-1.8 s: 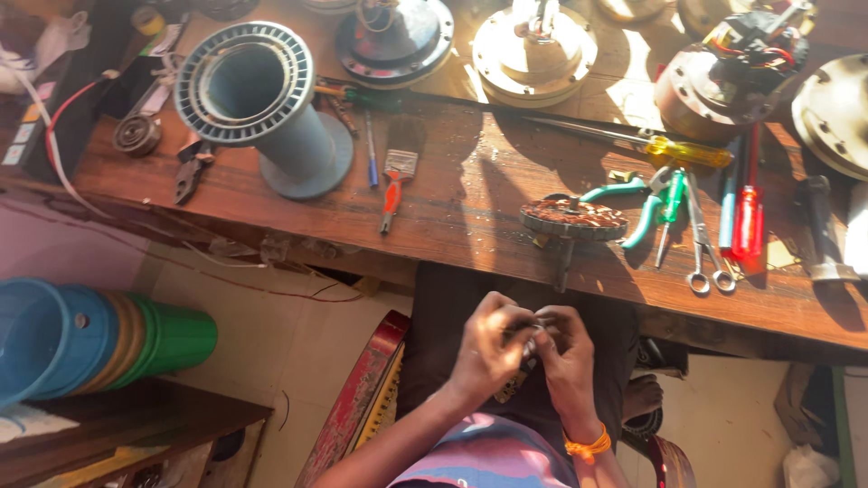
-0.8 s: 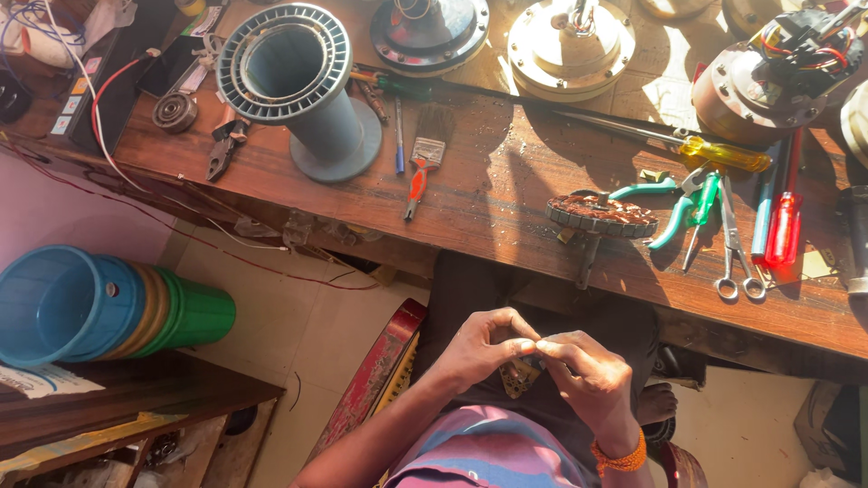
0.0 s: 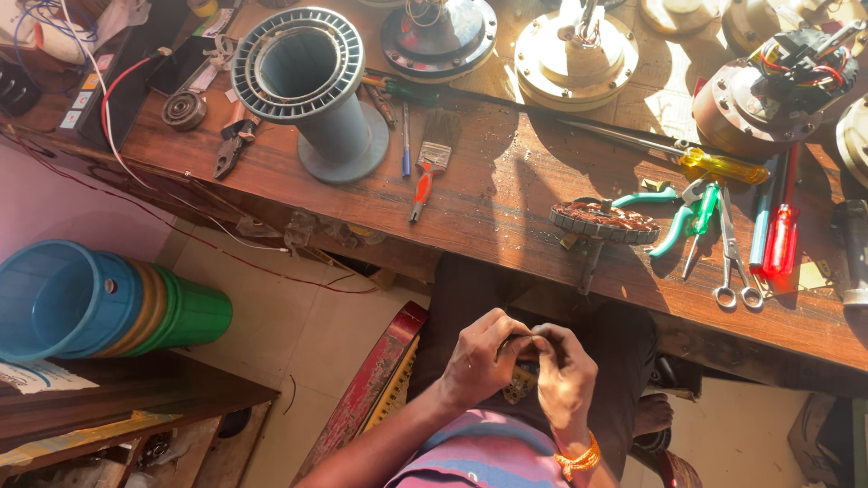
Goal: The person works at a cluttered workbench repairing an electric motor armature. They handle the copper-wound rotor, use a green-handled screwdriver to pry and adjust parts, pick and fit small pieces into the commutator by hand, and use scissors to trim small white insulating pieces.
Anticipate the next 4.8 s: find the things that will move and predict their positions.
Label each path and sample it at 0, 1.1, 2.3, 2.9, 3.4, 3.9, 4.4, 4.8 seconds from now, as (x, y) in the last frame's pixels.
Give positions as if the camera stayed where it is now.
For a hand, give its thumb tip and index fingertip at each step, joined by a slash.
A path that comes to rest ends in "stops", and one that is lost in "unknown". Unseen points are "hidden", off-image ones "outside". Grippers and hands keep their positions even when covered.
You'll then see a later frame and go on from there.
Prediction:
copper-wound motor armature with shaft: (604, 224) (604, 224) (612, 226) (617, 207) (619, 211) (614, 220) stops
small white insulating piece: (537, 332) hidden (704, 387) hidden hidden (642, 220) (643, 225) (639, 226)
left hand: (528, 338)/(526, 332) (526, 376)/(524, 364) (614, 244)/(630, 170) (615, 234)/(630, 145) (622, 231)/(632, 177) (626, 235)/(640, 200) (626, 232)/(639, 199) (631, 239)/(643, 203)
right hand: (540, 338)/(537, 330) (535, 364)/(534, 362) (705, 386)/(711, 385) (629, 238)/(640, 239) (626, 241)/(643, 238) (645, 224)/(658, 218) (647, 223)/(653, 225) (653, 238)/(657, 219)

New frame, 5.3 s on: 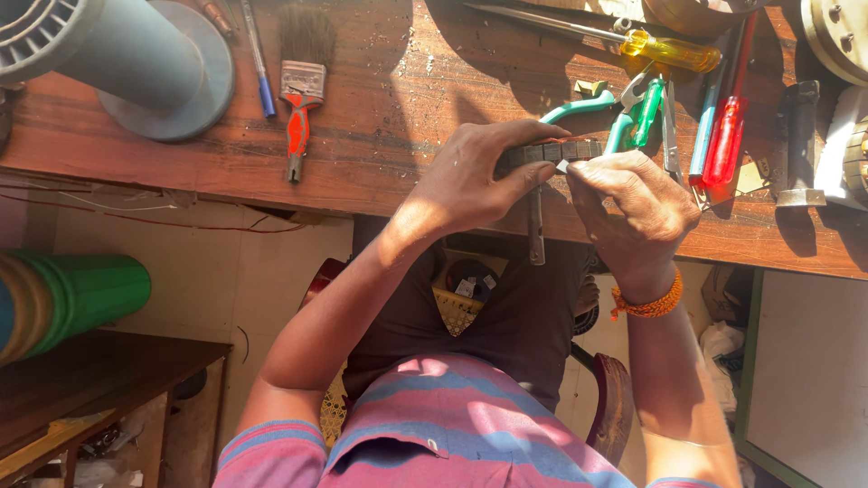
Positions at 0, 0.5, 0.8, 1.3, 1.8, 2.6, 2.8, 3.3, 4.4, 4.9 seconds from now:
copper-wound motor armature with shaft: (548, 155) (561, 145) (586, 143) (574, 135) (557, 136) (530, 176) (530, 173) (530, 185) (533, 209) (540, 204)
small white insulating piece: (562, 167) (575, 154) (594, 150) hidden hidden (546, 188) (545, 184) (543, 196) hidden hidden
left hand: (551, 168)/(564, 132) (565, 163)/(567, 120) (583, 164)/(580, 125) (579, 153)/(578, 118) (563, 156)/(579, 114) (543, 201)/(535, 151) (550, 192)/(534, 148) (550, 200)/(530, 163) (539, 241)/(534, 208) (543, 242)/(535, 199)
right hand: (570, 169)/(584, 172) (582, 160)/(574, 154) (597, 169)/(589, 153) (595, 160)/(586, 143) (590, 163)/(569, 138) (542, 198)/(552, 145) (542, 188)/(550, 138) (541, 198)/(546, 157) (535, 237)/(554, 197) (539, 237)/(581, 176)

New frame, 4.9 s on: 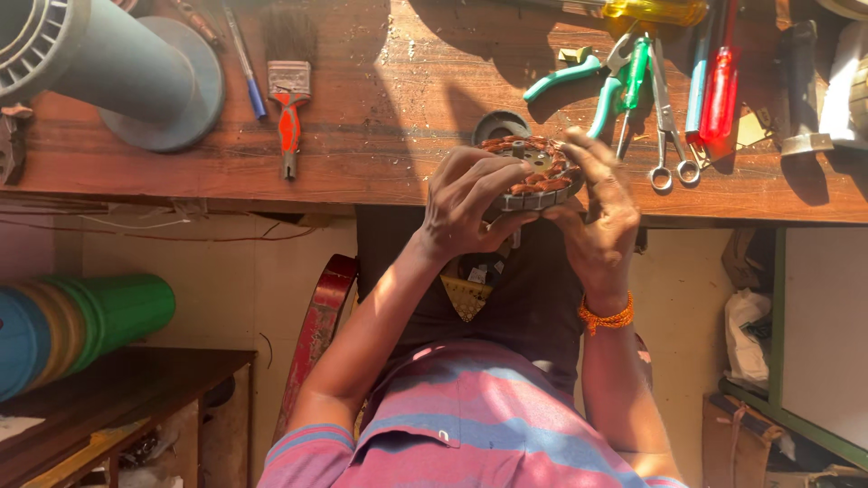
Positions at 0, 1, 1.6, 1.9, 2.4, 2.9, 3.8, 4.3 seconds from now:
copper-wound motor armature with shaft: (532, 174) (532, 153) (525, 151) (527, 107) (530, 120) (532, 133) (532, 129) (530, 125)
small green-handled screwdriver: (633, 85) (633, 85) (633, 85) (633, 85) (632, 91) (763, 89) (646, 144) (623, 186)
left hand: (540, 213)/(526, 168) (530, 178)/(532, 142) (511, 173)/(522, 132) (512, 136)/(517, 97) (514, 145)/(530, 105) (517, 175)/(548, 97) (531, 162)/(545, 107) (531, 163)/(544, 107)
right hand: (533, 207)/(570, 141) (542, 172)/(560, 125) (538, 172)/(556, 126) (691, 115)/(682, 107) (626, 89)/(666, 35) (745, 91)/(763, 78) (618, 141)/(755, 103) (566, 161)/(604, 159)

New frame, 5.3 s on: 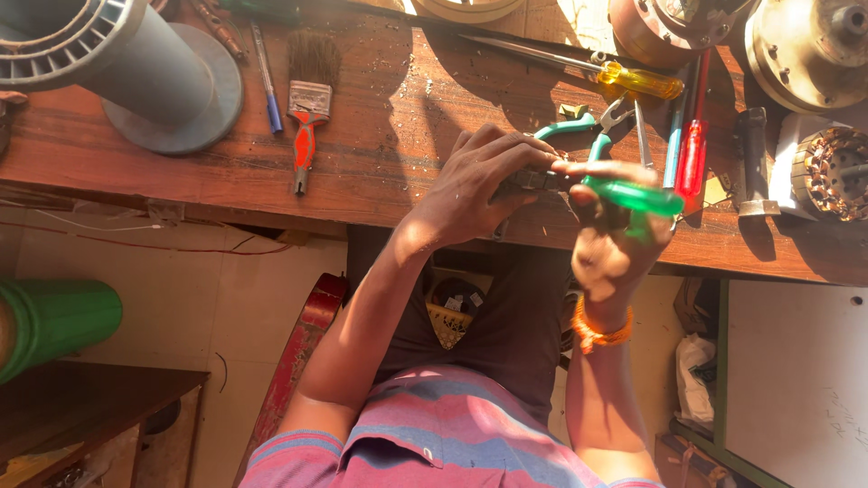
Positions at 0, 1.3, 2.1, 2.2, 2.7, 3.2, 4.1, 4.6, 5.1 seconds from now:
copper-wound motor armature with shaft: (536, 176) (544, 169) (545, 168) (553, 165) (559, 168) (536, 172) (556, 186) (554, 181) (550, 181)
small green-handled screwdriver: (624, 195) (613, 255) (609, 251) (630, 255) (751, 263) (682, 261) (659, 263) (653, 262) (653, 226)
left hand: (535, 205)/(554, 161) (548, 195)/(555, 161) (541, 193)/(554, 160) (536, 190)/(557, 154) (539, 192)/(552, 154) (528, 194)/(538, 160) (558, 219)/(575, 182) (564, 213)/(583, 183) (554, 208)/(568, 181)
right hand: (574, 187)/(585, 175) (576, 232)/(597, 218) (571, 224)/(584, 213) (588, 230)/(603, 214) (725, 258)/(722, 233) (644, 251)/(652, 230) (621, 255)/(631, 236) (612, 249)/(623, 232) (605, 216)/(593, 205)

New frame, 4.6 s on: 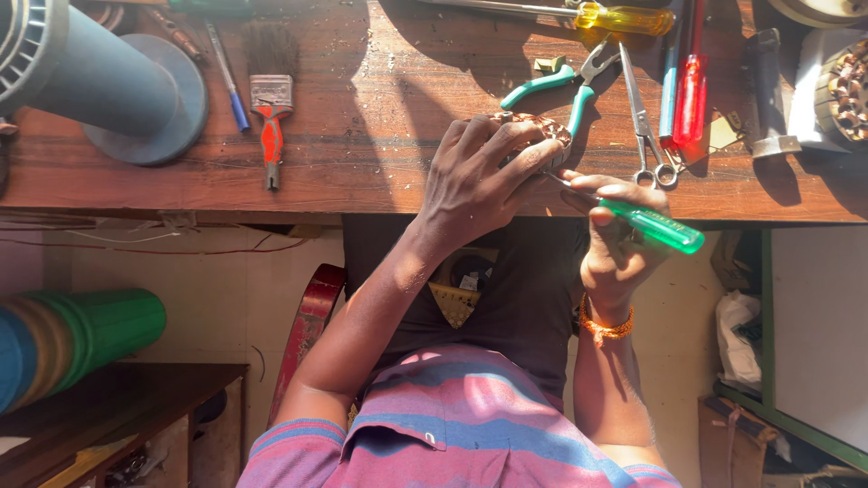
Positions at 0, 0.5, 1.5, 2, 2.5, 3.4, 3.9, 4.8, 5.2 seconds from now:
small green-handled screwdriver: (637, 218) (630, 180) (600, 246) (654, 181) (653, 173) (639, 192) (644, 179) (632, 219) (620, 241)
left hand: (546, 175)/(559, 140) (536, 172)/(544, 141) (535, 182)/(533, 126) (538, 185)/(532, 140) (542, 184)/(538, 142) (541, 183)/(550, 138) stops
right hand: (596, 208)/(609, 189) (580, 173)/(570, 164) (553, 218)/(564, 203) (602, 184)/(607, 161) (600, 169)/(609, 150) (583, 179)/(586, 166) (590, 176)/(593, 160) (588, 211)/(593, 196) (569, 232)/(591, 207)

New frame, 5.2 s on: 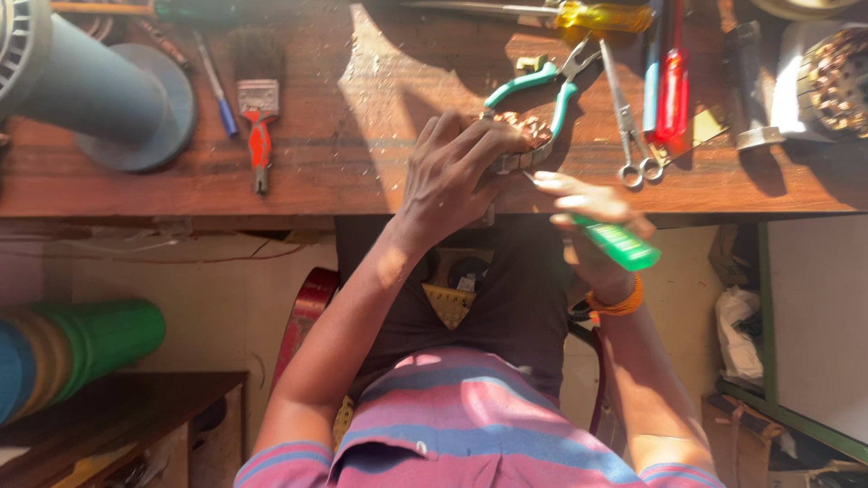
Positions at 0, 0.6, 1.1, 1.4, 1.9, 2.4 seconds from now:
copper-wound motor armature with shaft: (513, 142) (503, 144) (492, 129) (504, 150) stops
small green-handled screwdriver: (605, 235) (758, 268) (662, 252) (686, 242) (597, 238) (587, 233)
left hand: (521, 178)/(527, 134) (497, 169)/(495, 132) (482, 161)/(481, 121) (490, 183)/(500, 144) (494, 183)/(506, 135) (496, 186)/(512, 134)
right hand: (555, 228)/(576, 202) (735, 263)/(741, 240) (620, 245)/(648, 219) (651, 233)/(672, 211) (554, 221)/(573, 204) (541, 218)/(555, 200)

